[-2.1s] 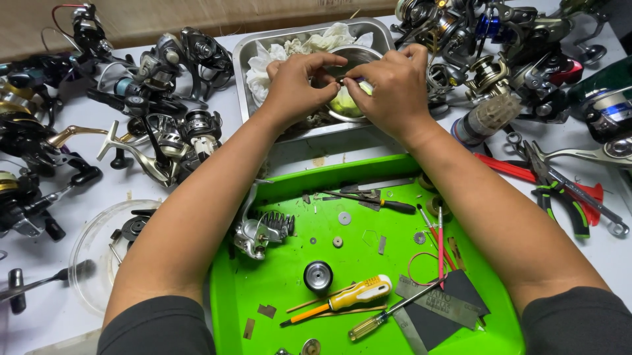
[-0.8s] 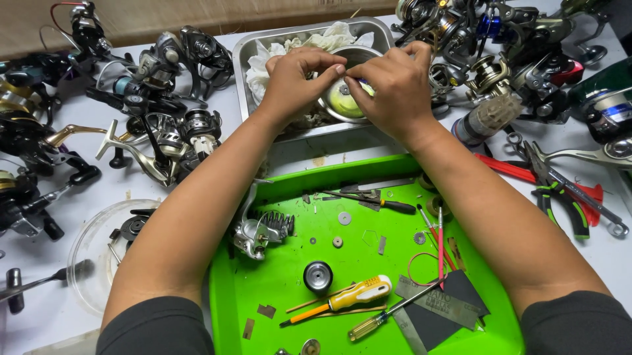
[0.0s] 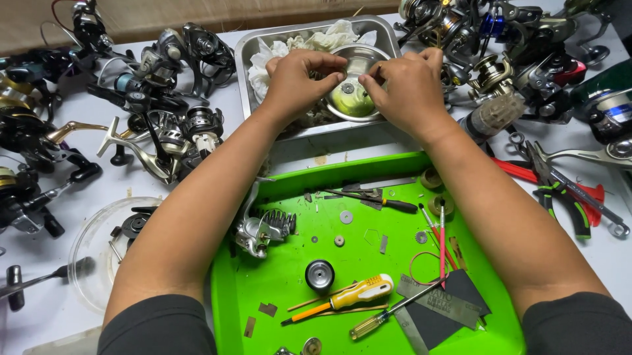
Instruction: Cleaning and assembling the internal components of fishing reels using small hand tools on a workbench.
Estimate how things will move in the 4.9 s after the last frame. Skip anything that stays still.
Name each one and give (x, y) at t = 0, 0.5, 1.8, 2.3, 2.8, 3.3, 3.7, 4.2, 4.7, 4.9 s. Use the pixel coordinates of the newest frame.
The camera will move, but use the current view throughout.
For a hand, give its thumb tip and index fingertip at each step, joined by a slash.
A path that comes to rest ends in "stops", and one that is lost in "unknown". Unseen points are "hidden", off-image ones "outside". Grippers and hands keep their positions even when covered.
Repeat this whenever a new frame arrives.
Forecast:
small blue-handled paintbrush: (376, 78) (376, 67) (383, 62) (386, 62) (388, 62) (387, 66) (385, 66) (380, 64) (382, 60) (374, 68)
left hand: (345, 76)/(347, 66) (343, 76)/(346, 67) (344, 81)/(346, 56) (342, 82)/(347, 63) (342, 74)/(347, 63) (342, 68)/(344, 67) (338, 67)/(342, 58) (338, 73)/(343, 60) (342, 77)/(344, 61) (340, 77)/(343, 52)
right hand: (359, 79)/(370, 83) (353, 70)/(353, 67) (362, 63)/(363, 64) unknown

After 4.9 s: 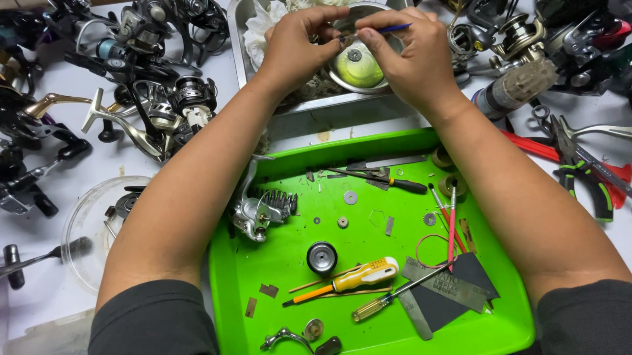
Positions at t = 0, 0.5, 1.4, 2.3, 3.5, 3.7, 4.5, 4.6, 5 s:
small blue-handled paintbrush: (385, 29) (384, 31) (381, 37) (398, 24) (389, 28) (384, 33) (393, 28) stops
left hand: (346, 41)/(349, 11) (348, 39)/(349, 8) (348, 40)/(351, 7) (344, 35)/(350, 15) (347, 42)/(349, 5) (348, 40)/outside (345, 43)/(349, 5) (345, 45)/(349, 6) (337, 35)/outside
right hand: (365, 25)/(363, 23) (362, 28)/(362, 26) (360, 33)/(360, 25) (374, 21)/(372, 19) (366, 28)/(364, 25) (363, 33)/(362, 28) (381, 33)/(383, 14) (382, 41)/(383, 23) (382, 40)/(384, 28)

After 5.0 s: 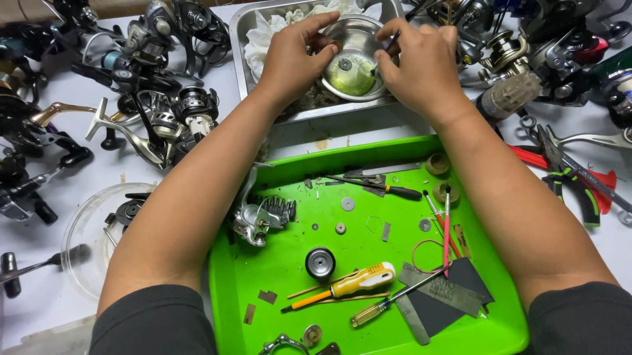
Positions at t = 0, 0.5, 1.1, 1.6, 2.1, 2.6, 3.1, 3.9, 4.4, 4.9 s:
left hand: (334, 49)/(338, 14) (339, 48)/(343, 12) (342, 51)/(343, 10) (342, 51)/(344, 7) (342, 52)/(345, 9) (343, 53)/(343, 9) (343, 53)/(345, 9) (343, 51)/(343, 6) (339, 46)/(347, 32) (344, 45)/(346, 40)
right hand: (377, 54)/(378, 43) (362, 39)/(361, 34) (360, 43)/(359, 37) (361, 44)/(361, 38) (362, 42)/(361, 40) (361, 44)/(359, 39) (361, 40)/(360, 37) (365, 38)/(361, 35) (374, 47)/(375, 46) (372, 41)/(371, 41)

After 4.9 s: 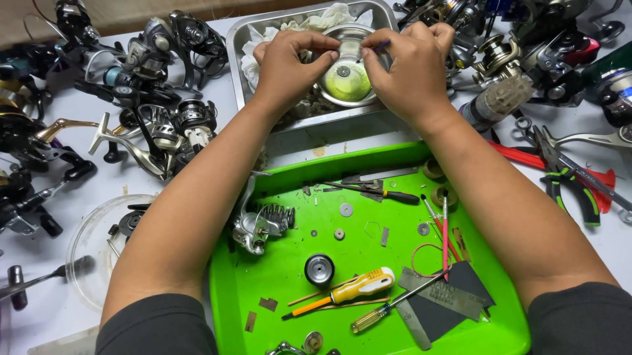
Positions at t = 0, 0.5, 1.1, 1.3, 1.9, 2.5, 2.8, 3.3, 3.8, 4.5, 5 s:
left hand: (337, 54)/(339, 49) (335, 53)/(333, 37) (340, 60)/(341, 22) (339, 61)/(341, 19) (337, 61)/(340, 24) (339, 61)/(341, 29) (338, 62)/(339, 33) (338, 63)/(341, 27) (336, 63)/(340, 27) (337, 62)/(340, 22) (340, 54)/(340, 19)
right hand: (365, 50)/(364, 49) (368, 42)/(366, 40) (358, 47)/(357, 44) (358, 47)/(357, 43) (363, 42)/(362, 38) (361, 42)/(360, 41) (360, 47)/(358, 42) (359, 45)/(359, 39) (363, 45)/(361, 32) (370, 39)/(367, 31) (357, 46)/(356, 42)

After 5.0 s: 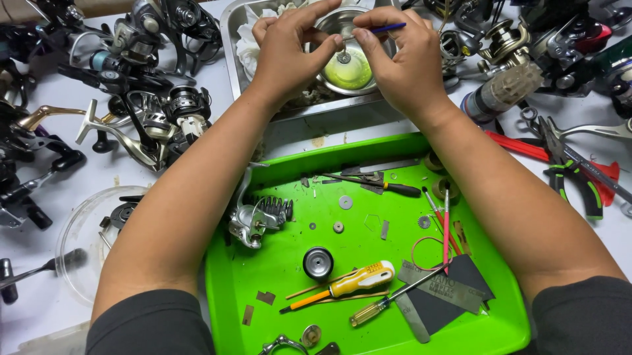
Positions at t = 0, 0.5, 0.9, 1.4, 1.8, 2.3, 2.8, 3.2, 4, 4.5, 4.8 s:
small blue-handled paintbrush: (381, 29) (367, 41) (354, 58) (356, 54) (354, 60) (357, 57) (367, 42) (369, 39) (368, 42) (378, 31) (379, 37)
small brass ring-shaped reel part: (340, 40) (328, 67) (328, 67) hidden hidden hidden hidden hidden (346, 49) (348, 38) (331, 36)
left hand: (340, 38)/(340, 1) (330, 31)/(336, 2) (323, 33)/(333, 3) (318, 32)/(330, 1) (313, 30)/(327, 0) (319, 44)/(326, 7) (311, 52)/(323, 14) (304, 38)/(317, 9) (346, 45)/(353, 8) (349, 47)/(348, 10) (330, 39)/(335, 4)
right hand: (358, 30)/(358, 25) (353, 45)/(351, 34) (338, 66)/(332, 55) (336, 66)/(330, 60) (335, 70)/(327, 57) (338, 66)/(331, 52) (352, 46)/(347, 40) (356, 41)/(352, 36) (346, 48)/(347, 47) (356, 35)/(356, 36) (362, 43)/(359, 38)

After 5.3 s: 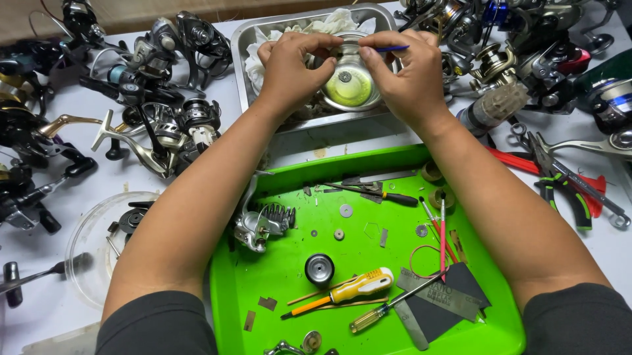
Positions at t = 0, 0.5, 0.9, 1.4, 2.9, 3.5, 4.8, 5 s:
small blue-handled paintbrush: (385, 49) (373, 59) (380, 60) (389, 48) (381, 68) (378, 57) stops
right hand: (360, 52)/(359, 49) (352, 58)/(353, 52) (369, 61)/(366, 56) (379, 49)/(374, 47) (367, 70)/(365, 66) (370, 57)/(369, 50) (355, 53)/(355, 46) (356, 54)/(356, 49)

